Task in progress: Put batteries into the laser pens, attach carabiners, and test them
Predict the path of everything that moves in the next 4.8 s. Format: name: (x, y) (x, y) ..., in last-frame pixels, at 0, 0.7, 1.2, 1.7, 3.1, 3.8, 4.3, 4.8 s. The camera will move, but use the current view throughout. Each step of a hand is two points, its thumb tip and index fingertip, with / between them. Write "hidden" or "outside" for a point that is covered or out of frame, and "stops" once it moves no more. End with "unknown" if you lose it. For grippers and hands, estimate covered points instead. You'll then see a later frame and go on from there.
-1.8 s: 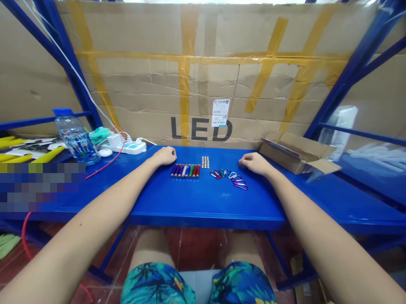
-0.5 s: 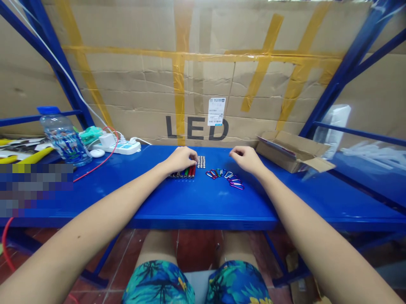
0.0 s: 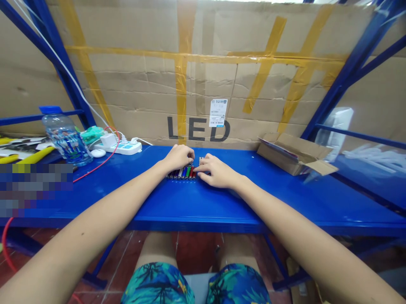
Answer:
red laser pen: (194, 173) (198, 175) (203, 176) (230, 154) (222, 157) stops
left hand: (192, 160)/(194, 161) (198, 157)/(199, 158) (200, 156)/(201, 159) (204, 168)/(204, 172) (199, 170)/(197, 172) (217, 159)/(218, 160) (216, 162)/(219, 164) (214, 161)/(218, 160)
right hand: (200, 173)/(193, 174) (196, 178)/(203, 176) (207, 179)/(206, 172) (231, 157)/(228, 155) (221, 163)/(221, 160) stops

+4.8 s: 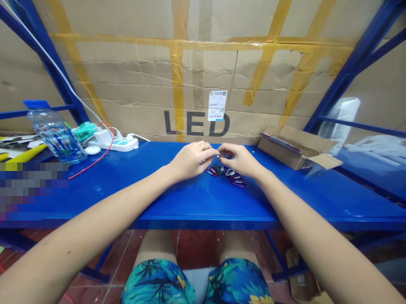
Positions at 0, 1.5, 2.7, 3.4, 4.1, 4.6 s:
red laser pen: (221, 155) (220, 157) (219, 157) (220, 157) (214, 156) (200, 147)
left hand: (212, 157)/(217, 155) (202, 162)/(202, 163) (203, 165)/(202, 168) (214, 158)/(217, 160) (214, 156)/(215, 156) (201, 143)/(200, 143)
right hand: (222, 159)/(217, 158) (220, 160)/(216, 159) (219, 162)/(215, 160) (217, 162)/(215, 160) (213, 161)/(213, 160) (202, 150)/(200, 151)

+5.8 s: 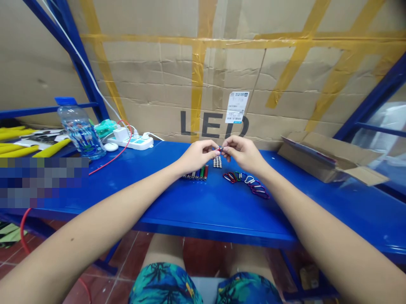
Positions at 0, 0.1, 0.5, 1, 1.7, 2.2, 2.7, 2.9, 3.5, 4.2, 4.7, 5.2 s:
red laser pen: (221, 149) (220, 150) (218, 154) (219, 155) (220, 156) (221, 156) (220, 158) (220, 157) (211, 149) (214, 154) (210, 147) (211, 147)
red carabiner: (229, 177) (229, 177) (229, 177) (229, 177) (229, 177) (229, 177) (229, 177) (229, 177) (229, 177) (226, 161) (221, 149) (222, 149)
left hand: (220, 153)/(220, 154) (220, 154)/(220, 154) (220, 155)/(218, 155) (220, 155)/(217, 160) (218, 154)/(216, 162) (221, 155)/(220, 158) (222, 160)/(217, 166) (221, 158)/(217, 163) (216, 150)/(215, 151) (223, 157)/(219, 161) (220, 150)/(210, 155) (218, 147)/(214, 143)
right hand: (220, 148)/(224, 149) (220, 150)/(223, 151) (221, 154)/(225, 163) (224, 156)/(225, 164) (223, 157)/(229, 165) (223, 158)/(231, 166) (222, 161)/(231, 167) (222, 159)/(230, 166) (228, 178)/(229, 179) (228, 159)/(228, 162) (221, 148)/(226, 151) (224, 151)/(228, 152)

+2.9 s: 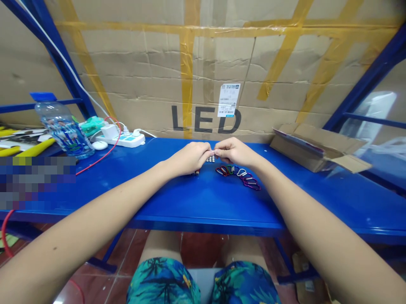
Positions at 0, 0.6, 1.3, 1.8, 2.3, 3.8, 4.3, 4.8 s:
red laser pen: (211, 151) (202, 144) (205, 148) (201, 142) (202, 142) (200, 138) (209, 146) (210, 147)
red carabiner: (221, 171) (221, 171) (218, 155) (214, 143) (215, 144) (216, 143) (220, 155) hidden
left hand: (213, 152)/(209, 157) (207, 144)/(206, 145) (214, 151)/(211, 155) (211, 144)/(201, 150) (209, 141)/(205, 137) (201, 141)/(201, 139) (210, 149)/(213, 146) (180, 109)/(205, 125)
right hand: (213, 153)/(221, 159) (221, 172)/(222, 173) (219, 153)/(219, 156) (212, 142)/(217, 145) (215, 145)/(219, 146) (218, 142)/(218, 137) (213, 151)/(218, 156) (212, 149)/(214, 153)

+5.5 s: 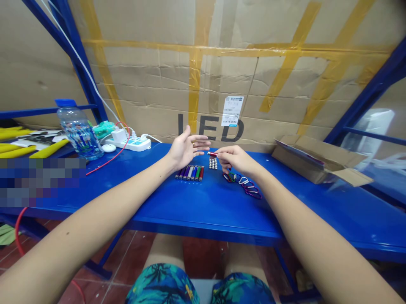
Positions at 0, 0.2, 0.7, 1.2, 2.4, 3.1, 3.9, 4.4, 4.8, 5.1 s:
left hand: (191, 123)/(210, 138) (191, 124)/(211, 140) (192, 126)/(209, 140) (192, 125)/(209, 141) (191, 126)/(208, 140) (191, 125)/(208, 140) (185, 133)/(189, 141) (186, 136)/(189, 143) stops

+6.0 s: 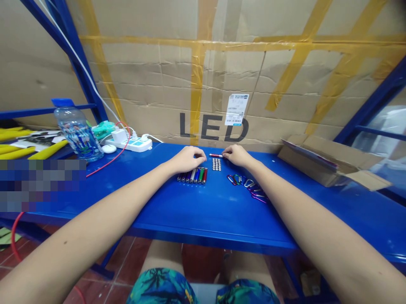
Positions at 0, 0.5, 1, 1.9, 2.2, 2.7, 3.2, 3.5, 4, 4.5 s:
red laser pen: (205, 176) (205, 176) (205, 176) (205, 176) (205, 177) (209, 176) (237, 162) (233, 160) (232, 162) (228, 163)
left hand: (205, 158)/(206, 163) (204, 158)/(206, 162) (204, 158)/(206, 162) (206, 164)/(209, 166) (208, 168)/(210, 170) (208, 166)/(212, 169) (216, 168)/(218, 171) (217, 171)/(218, 174) (215, 171)/(220, 177) (215, 176)/(212, 177)
right hand: (225, 154)/(221, 157) (222, 156)/(221, 157) (221, 157)/(221, 157) (222, 153)/(221, 157) (211, 174)/(202, 179) (214, 182)/(215, 182) (242, 167)/(234, 160) (237, 168)/(235, 163) (238, 168)/(233, 163) (231, 168)/(227, 165)

